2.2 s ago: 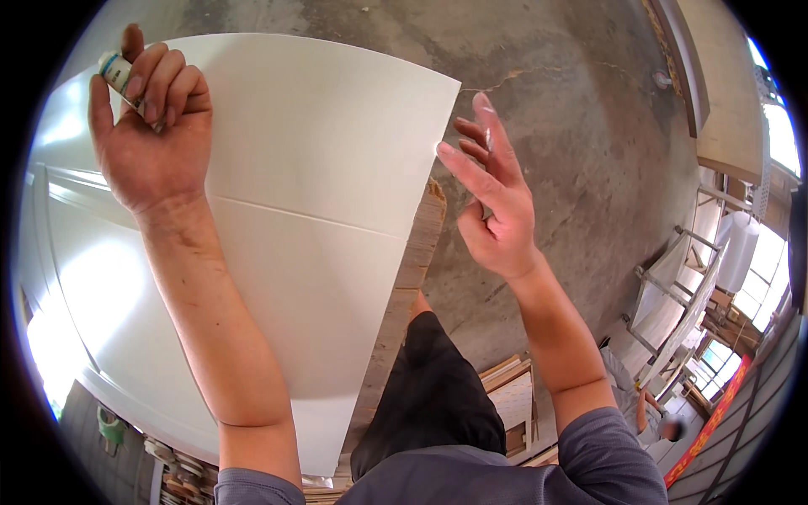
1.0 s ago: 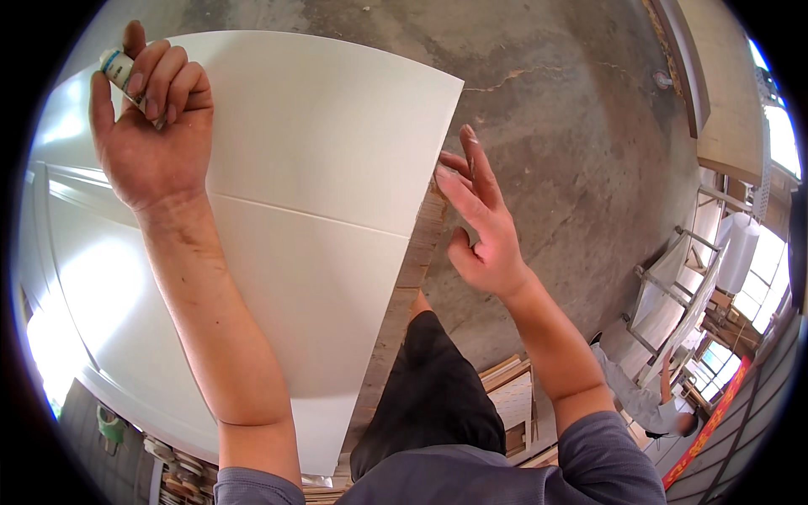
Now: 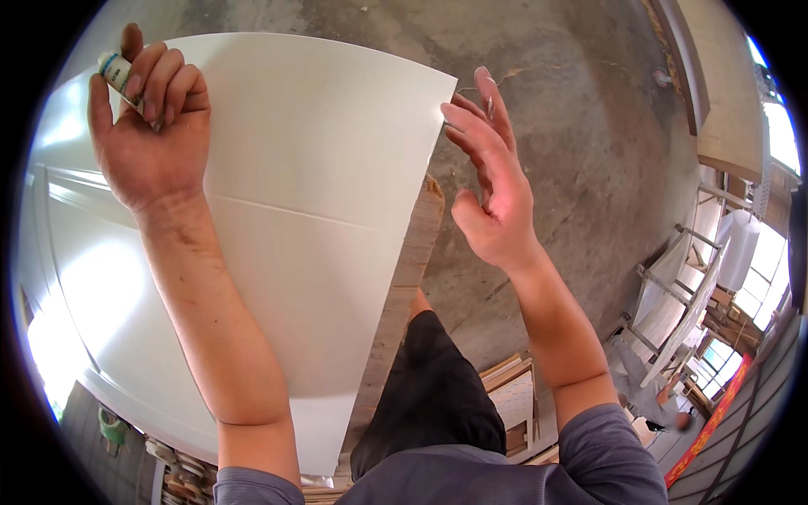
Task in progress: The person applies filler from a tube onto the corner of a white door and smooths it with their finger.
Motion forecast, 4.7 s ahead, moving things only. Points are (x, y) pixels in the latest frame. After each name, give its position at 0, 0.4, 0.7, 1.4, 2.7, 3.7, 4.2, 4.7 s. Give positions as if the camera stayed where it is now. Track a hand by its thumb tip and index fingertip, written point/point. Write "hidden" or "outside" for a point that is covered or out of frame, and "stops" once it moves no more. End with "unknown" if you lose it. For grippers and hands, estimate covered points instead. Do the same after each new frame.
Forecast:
right hand: (469, 191)/(440, 118) (461, 216)/(424, 164) (459, 249)/(425, 194) (451, 238)/(413, 182) (444, 261)/(408, 214) (438, 261)/(410, 222) (447, 240)/(413, 188) (434, 274)/(397, 246)

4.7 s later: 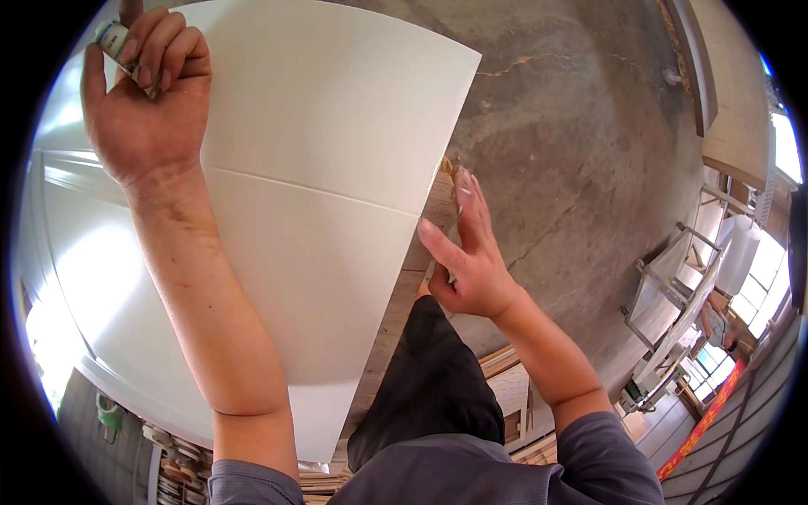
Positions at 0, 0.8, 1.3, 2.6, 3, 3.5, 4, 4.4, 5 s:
small white filler tube: (119, 47) (120, 47) (118, 46) (121, 42) (179, 33) (172, 40) (130, 41) (122, 47) (124, 49)
left hand: (103, 49)/outside (104, 46)/outside (105, 46)/outside (102, 42)/outside (149, 27)/outside (141, 32)/outside (105, 46)/outside (97, 54)/outside (98, 53)/outside
right hand: (442, 258)/(407, 226) (469, 224)/(428, 182) (457, 256)/(420, 231) (433, 163)/(538, 102) (455, 215)/(536, 152) (478, 172)/(538, 124) (498, 200)/(556, 151) (419, 179)/(525, 119) (452, 104)/(529, 75)

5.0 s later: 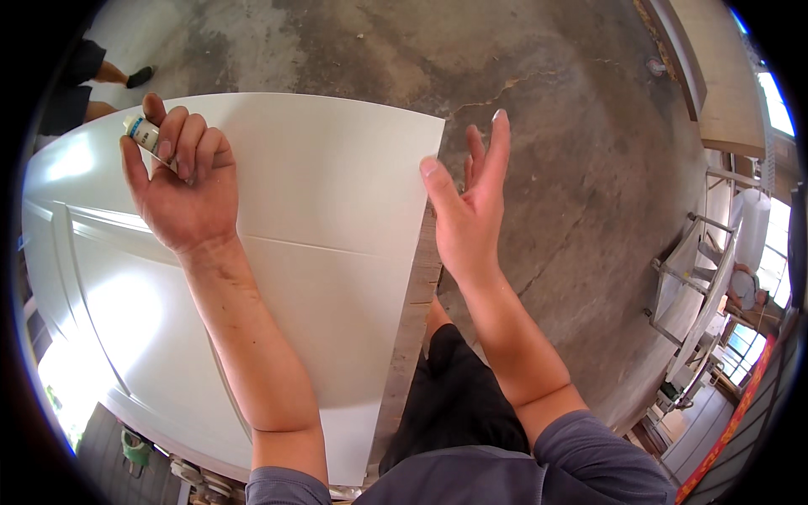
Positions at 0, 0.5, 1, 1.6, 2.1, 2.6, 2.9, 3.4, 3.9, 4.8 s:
left hand: (125, 140)/(156, 95) (124, 142)/(156, 94) (124, 142)/(154, 94) (126, 142)/(155, 94) (126, 144)/(155, 96) (126, 143)/(151, 104) (125, 144)/(150, 105) (126, 143)/(149, 103) (129, 140)/(152, 102) (121, 147)/(145, 107)
right hand: (429, 164)/(495, 119) (435, 166)/(500, 117) (428, 192)/(478, 134) (455, 136)/(498, 101) (363, 296)/(436, 199) (329, 266)/(359, 146) (327, 264)/(351, 145) (331, 251)/(352, 134) (336, 252)/(345, 143) (347, 281)/(366, 176)

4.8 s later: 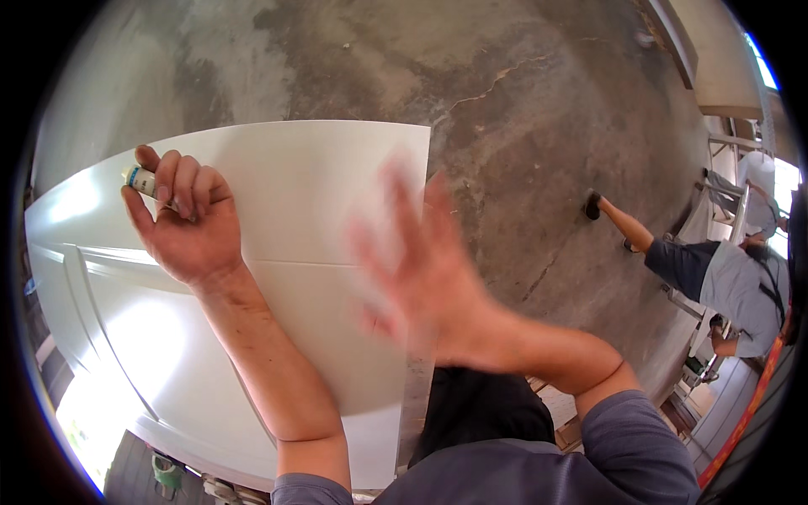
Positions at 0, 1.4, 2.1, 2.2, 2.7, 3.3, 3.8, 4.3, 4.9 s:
right hand: (353, 295)/(356, 196) (437, 109)/(490, 83) (385, 241)/(466, 120) (360, 325)/(357, 236) (346, 301)/(332, 203) (344, 276)/(335, 166) (453, 162)/(463, 117) (440, 131)/(440, 107) (431, 292)/(469, 199)

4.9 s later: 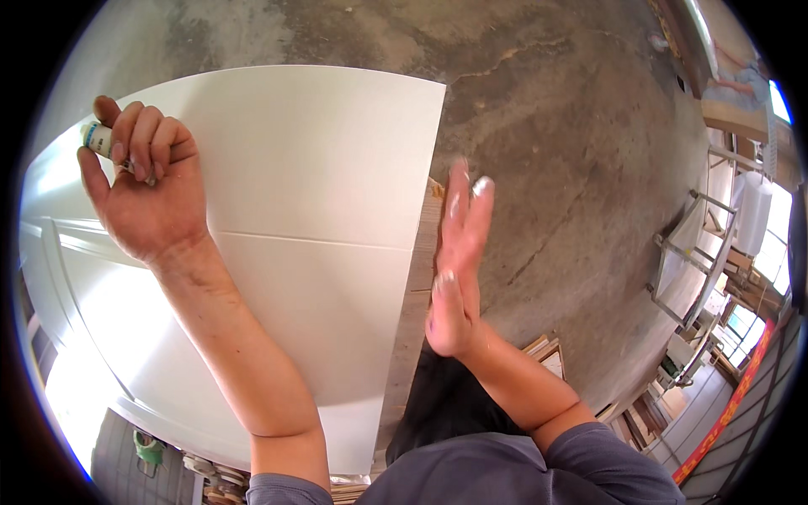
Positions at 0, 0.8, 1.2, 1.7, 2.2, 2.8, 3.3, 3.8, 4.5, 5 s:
right hand: (430, 280)/(480, 174) (385, 367)/(437, 261) (411, 210)/(477, 93) (396, 409)/(397, 348) (478, 150)/(525, 35) (477, 138)/(477, 57) (463, 217)/(440, 118) (464, 211)/(435, 130) (479, 169)/(434, 122) (480, 176)/(439, 118)

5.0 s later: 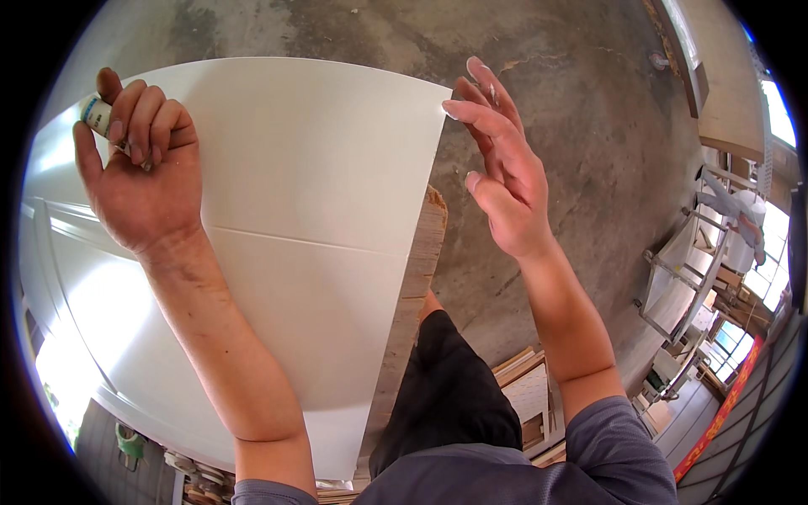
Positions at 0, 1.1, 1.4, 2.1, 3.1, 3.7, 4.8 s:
small white filler tube: (104, 120) (104, 120) (104, 119) (105, 121) (123, 71) (105, 118) hidden
left hand: (87, 124)/(114, 70) (87, 124)/(114, 71) (87, 124)/(114, 70) (86, 125)/(116, 68) (97, 93)/(131, 38) (85, 125)/(115, 65) unknown
right hand: (482, 184)/(446, 123) (484, 198)/(440, 151) (480, 208)/(432, 165) (483, 212)/(434, 161) (495, 208)/(474, 122) (459, 229)/(430, 152) (460, 189)/(436, 106)

